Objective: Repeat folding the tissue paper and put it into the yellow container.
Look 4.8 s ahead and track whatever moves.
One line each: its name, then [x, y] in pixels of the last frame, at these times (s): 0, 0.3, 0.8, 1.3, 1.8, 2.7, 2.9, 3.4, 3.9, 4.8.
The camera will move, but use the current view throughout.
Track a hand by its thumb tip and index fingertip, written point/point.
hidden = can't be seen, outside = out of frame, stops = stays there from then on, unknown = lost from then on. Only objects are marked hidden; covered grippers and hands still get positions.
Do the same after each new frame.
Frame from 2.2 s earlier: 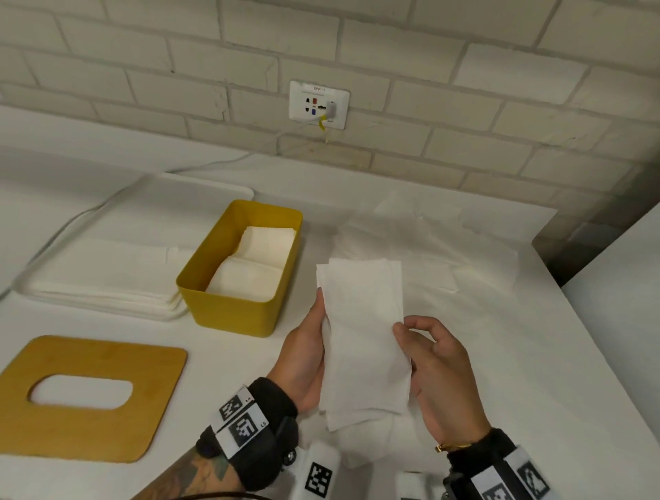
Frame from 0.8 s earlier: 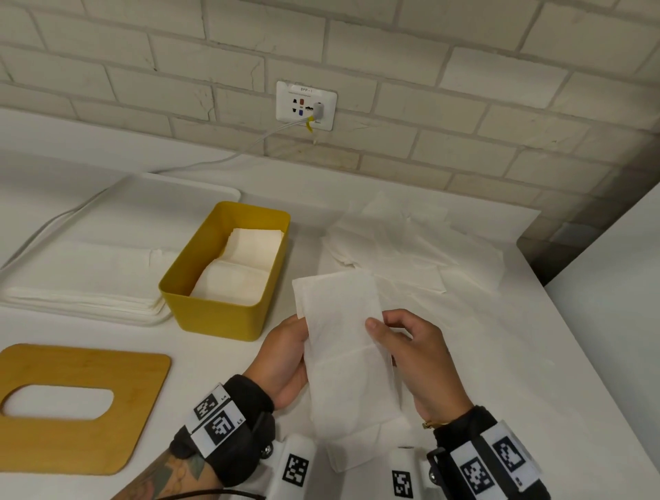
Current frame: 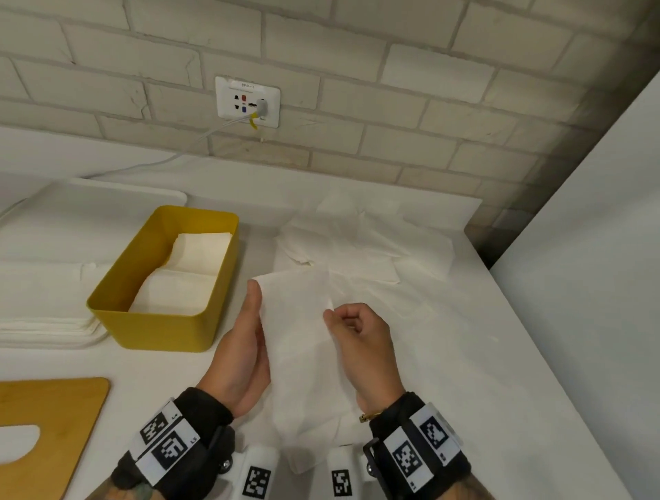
stack of folded white tissues: [302, 350] [297, 343] [287, 340] [275, 344] [286, 355] [324, 356] [321, 357] [298, 325] [301, 321] [309, 313]
white tissue sheet: hidden hidden [397, 317] [407, 267] [334, 358] [327, 356] [325, 359] [325, 363] [344, 374] hidden
left hand: [260, 286]/[306, 286] [289, 298]/[304, 291] [272, 293]/[283, 283] [257, 296]/[267, 288] [296, 288]/[321, 295] [306, 309]/[331, 305] [309, 312]/[332, 316] [303, 290]/[322, 292] [305, 282]/[324, 282] [288, 266]/[306, 265]
right hand: [329, 310]/[331, 312] [313, 328]/[327, 317] [417, 315]/[410, 290] [422, 250]/[427, 243] [349, 285]/[344, 281] [335, 295]/[343, 281] [317, 310]/[324, 264] [331, 293]/[331, 287] [328, 302]/[322, 302] [320, 282]/[334, 266]

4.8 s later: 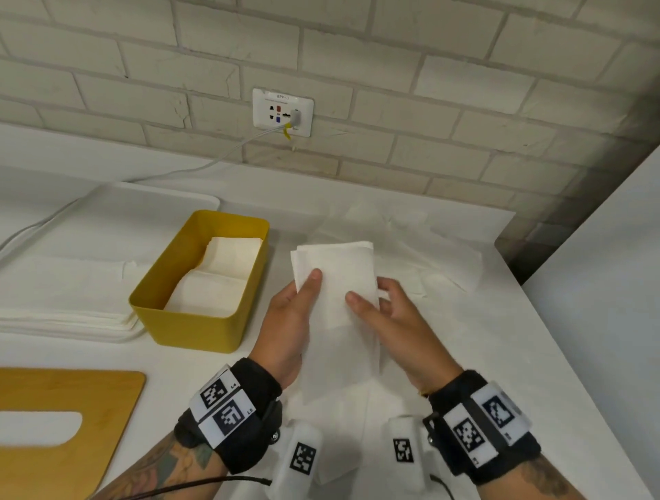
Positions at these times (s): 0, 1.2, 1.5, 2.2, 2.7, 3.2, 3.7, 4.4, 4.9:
stack of folded white tissues: [336, 322] [316, 307] [314, 317] [309, 321] [331, 340] [342, 352] [350, 342] [333, 318] [348, 308]
white tissue sheet: hidden [390, 279] [389, 277] [393, 259] [426, 381] [390, 294] [350, 339] hidden hidden
left hand: [317, 274]/[335, 273] [307, 287]/[309, 270] [304, 296]/[307, 279] [301, 299]/[302, 284] [325, 317]/[332, 303] [316, 293]/[343, 300] [311, 285]/[349, 296] [316, 275]/[334, 273] [339, 280]/[350, 265]
right hand: [349, 292]/[363, 276] [388, 337]/[386, 320] [419, 294]/[426, 282] [432, 241]/[428, 248] [431, 342]/[431, 341] [402, 283]/[392, 279] [372, 310]/[364, 309] [360, 376]/[370, 345] [359, 320]/[354, 300]

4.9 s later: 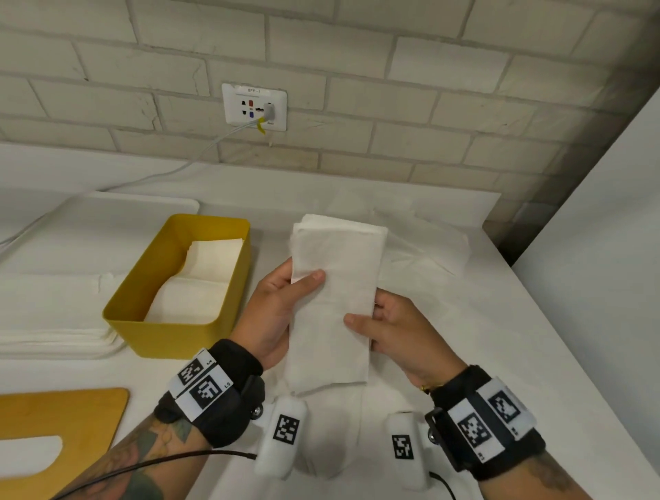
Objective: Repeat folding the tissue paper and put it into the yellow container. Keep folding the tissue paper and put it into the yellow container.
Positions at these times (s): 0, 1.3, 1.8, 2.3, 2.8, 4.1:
stack of folded white tissues: [334, 304] [350, 314] [359, 280] [346, 264] [181, 235] [194, 276]
left hand: [322, 276]/[333, 259] [340, 246]/[336, 240] [352, 303]/[341, 275] [313, 301]/[311, 242] [135, 268]/[137, 222] [218, 280]/[222, 281]
right hand: [347, 315]/[341, 295] [362, 309]/[354, 284] [369, 306]/[364, 276] [361, 246]/[352, 231] [235, 206]/[228, 207] [238, 244]/[236, 255]

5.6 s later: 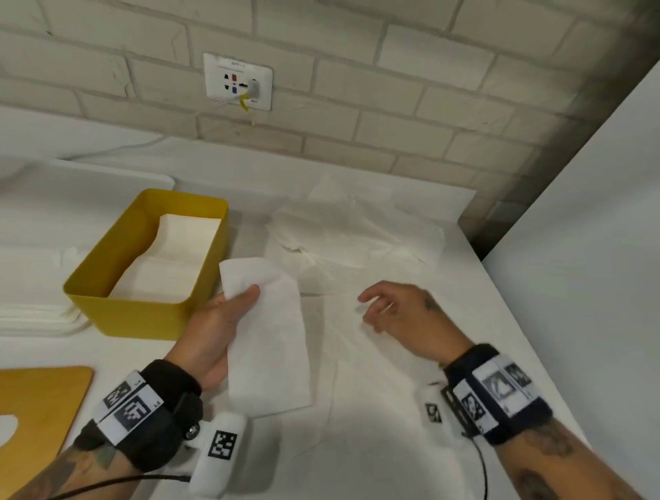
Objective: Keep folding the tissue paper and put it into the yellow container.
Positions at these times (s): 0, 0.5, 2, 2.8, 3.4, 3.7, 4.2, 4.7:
stack of folded white tissues: [266, 337] [258, 341] [311, 315] [283, 323] [276, 323] [298, 332] [285, 335] [286, 339]
white tissue sheet: [345, 320] [333, 320] [311, 312] hidden hidden hidden hidden hidden
white tissue sheet: hidden hidden hidden hidden [347, 263] [375, 260] [378, 340] [357, 299]
left hand: [258, 289]/[275, 283] [246, 290]/[261, 286] [258, 254]/[302, 264] [267, 273]/[281, 272] [254, 274]/[267, 271] [281, 282]/[296, 285] [269, 285]/[284, 289] [264, 287]/[280, 287]
right hand: [367, 317]/[359, 303] [312, 295]/[322, 284] [321, 269]/[339, 294] [379, 296]/[384, 292] [387, 267]/[377, 274] [380, 223]/[383, 222] [392, 341]/[395, 329] [366, 256]/[369, 254]

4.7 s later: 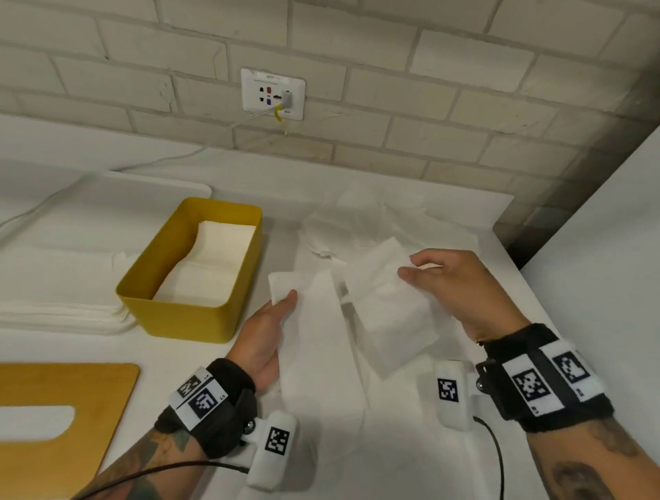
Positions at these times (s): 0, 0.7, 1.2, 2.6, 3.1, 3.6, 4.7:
stack of folded white tissues: [317, 345] [328, 341] [317, 344] [324, 311] [341, 322] [332, 312] [307, 314]
white tissue sheet: [390, 307] [330, 341] hidden hidden hidden hidden hidden
white tissue sheet: hidden hidden [389, 352] [390, 302] [340, 320] hidden hidden
left hand: [296, 293]/[311, 293] [276, 275]/[317, 286] [300, 299]/[315, 299] [304, 265]/[326, 269] [300, 260]/[337, 269] [316, 271]/[334, 275] [290, 272]/[301, 269]
right hand: [399, 264]/[402, 262] [343, 321]/[343, 326] [384, 294]/[379, 299] [404, 231]/[394, 228] [354, 272]/[356, 258] [338, 289]/[355, 271] [418, 256]/[410, 257]

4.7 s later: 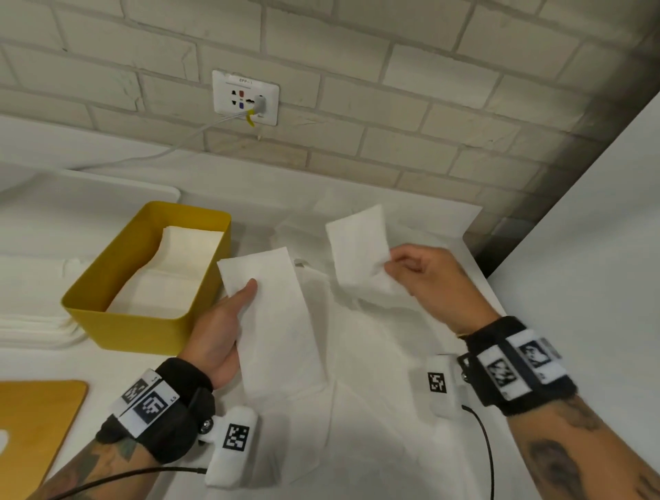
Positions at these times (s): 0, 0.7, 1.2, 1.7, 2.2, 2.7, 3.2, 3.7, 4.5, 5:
stack of folded white tissues: [274, 325] [302, 327] [302, 329] [278, 314] [274, 325] [279, 327] [278, 326] [292, 315] [299, 322] [320, 327]
white tissue sheet: [363, 258] [304, 327] hidden hidden hidden hidden hidden hidden hidden hidden
white tissue sheet: hidden hidden hidden [383, 345] [381, 351] [391, 354] [382, 335] [347, 307] hidden hidden
left hand: [257, 281]/[269, 278] [243, 262]/[302, 278] [280, 279]/[303, 287] [262, 267]/[278, 264] [254, 277]/[268, 272] [261, 281]/[273, 276] [257, 279]/[271, 276] [279, 259]/[306, 268] [289, 272]/[304, 272] [310, 284]/[324, 285]
right hand: [387, 266]/[379, 267] [327, 315]/[327, 294] [323, 308]/[328, 284] [358, 375]/[356, 336] [398, 349]/[390, 324] [388, 367]/[383, 326] [389, 311]/[398, 317] [349, 262]/[352, 233] [315, 351]/[333, 326] [462, 339]/[464, 329]

